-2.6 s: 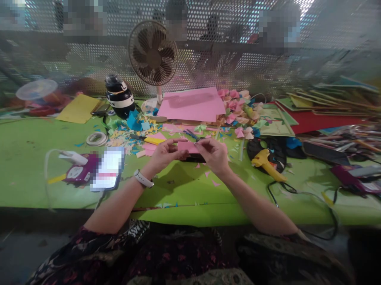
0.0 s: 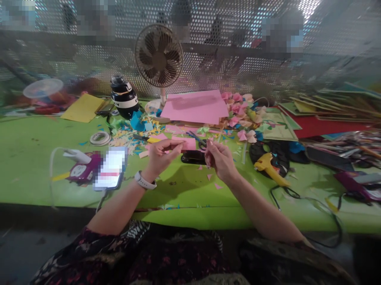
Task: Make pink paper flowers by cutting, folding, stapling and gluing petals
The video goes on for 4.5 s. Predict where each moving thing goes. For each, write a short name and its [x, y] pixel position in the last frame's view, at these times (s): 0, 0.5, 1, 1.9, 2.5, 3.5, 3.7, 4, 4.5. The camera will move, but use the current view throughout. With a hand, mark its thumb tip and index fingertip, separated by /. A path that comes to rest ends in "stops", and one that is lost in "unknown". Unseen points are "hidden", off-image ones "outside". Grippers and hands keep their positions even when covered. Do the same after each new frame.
pink paper strip: [186, 144] [190, 148] [193, 147] [189, 150] [190, 150] [190, 152] stops
right hand: [206, 143]/[204, 155] [195, 150]/[201, 156] [196, 149]/[197, 157] [194, 155]/[189, 153] [191, 158]/[187, 158] [193, 153]/[195, 154] [193, 153]/[195, 155] [192, 153]/[194, 155] [194, 151]/[199, 158]

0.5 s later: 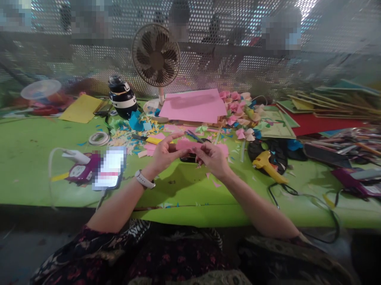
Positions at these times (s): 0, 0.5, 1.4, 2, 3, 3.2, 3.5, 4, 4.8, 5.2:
pink paper strip: [188, 147] [191, 146] [187, 149] [188, 149] [189, 150] [189, 151] [189, 151] [190, 153] [189, 160] [190, 157]
right hand: [194, 149]/[200, 155] [194, 148]/[195, 155] [193, 154]/[188, 151] [189, 157]/[186, 157] [191, 152]/[194, 153] [191, 152]/[193, 154] [190, 152]/[193, 154] [192, 149]/[198, 157] [189, 158]/[195, 164] [192, 156]/[198, 163]

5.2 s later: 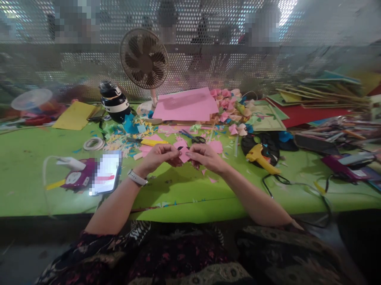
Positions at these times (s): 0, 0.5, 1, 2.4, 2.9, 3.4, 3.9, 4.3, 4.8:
pink paper strip: [183, 155] [182, 150] [161, 141] [174, 140] [174, 141] [167, 136] stops
black-handled scissors: [195, 139] [195, 139] [194, 137] [196, 134] [190, 138] [187, 147] stops
left hand: [182, 154]/[180, 158] [181, 150]/[179, 153] [168, 135]/[167, 140] [175, 140]/[172, 144] [176, 140]/[172, 145] [168, 136]/[168, 139] [171, 137]/[172, 141] stops
right hand: [185, 155]/[191, 161] [190, 145]/[195, 152] [199, 144]/[202, 143] [199, 135]/[195, 143] [190, 139]/[189, 147] [182, 153]/[190, 154] [179, 155]/[188, 156] stops

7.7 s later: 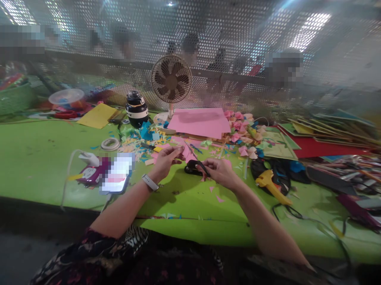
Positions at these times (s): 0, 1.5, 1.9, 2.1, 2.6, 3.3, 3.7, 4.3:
black-handled scissors: [198, 161] [198, 161] [198, 161] [198, 161] [198, 161] [198, 161] [198, 161] [222, 154]
right hand: [195, 167]/[201, 172] [195, 168]/[202, 171] [197, 167]/[201, 172] [195, 167]/[201, 172] [194, 169]/[202, 173] [195, 168]/[202, 172] [194, 168]/[202, 172] [219, 156]/[223, 159]

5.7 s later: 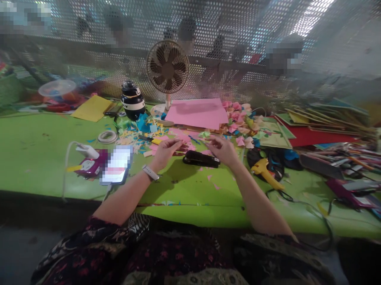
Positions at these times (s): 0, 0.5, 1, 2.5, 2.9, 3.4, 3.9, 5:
pink paper strip: [183, 142] [193, 148] [193, 147] [191, 145] [192, 144] [185, 150] [181, 158] hidden
left hand: [184, 142]/[185, 143] [193, 152]/[192, 152] [193, 153]/[192, 153] [189, 145]/[185, 139] [187, 146]/[186, 138] [180, 151]/[177, 148] [179, 158]/[174, 155] [176, 162]/[176, 160]
right hand: [206, 144]/[206, 142] [196, 150]/[198, 147] [195, 150]/[200, 148] [198, 152]/[198, 153] [192, 150]/[193, 154] [206, 147]/[207, 150] [222, 155]/[230, 160] [226, 145]/[230, 147]

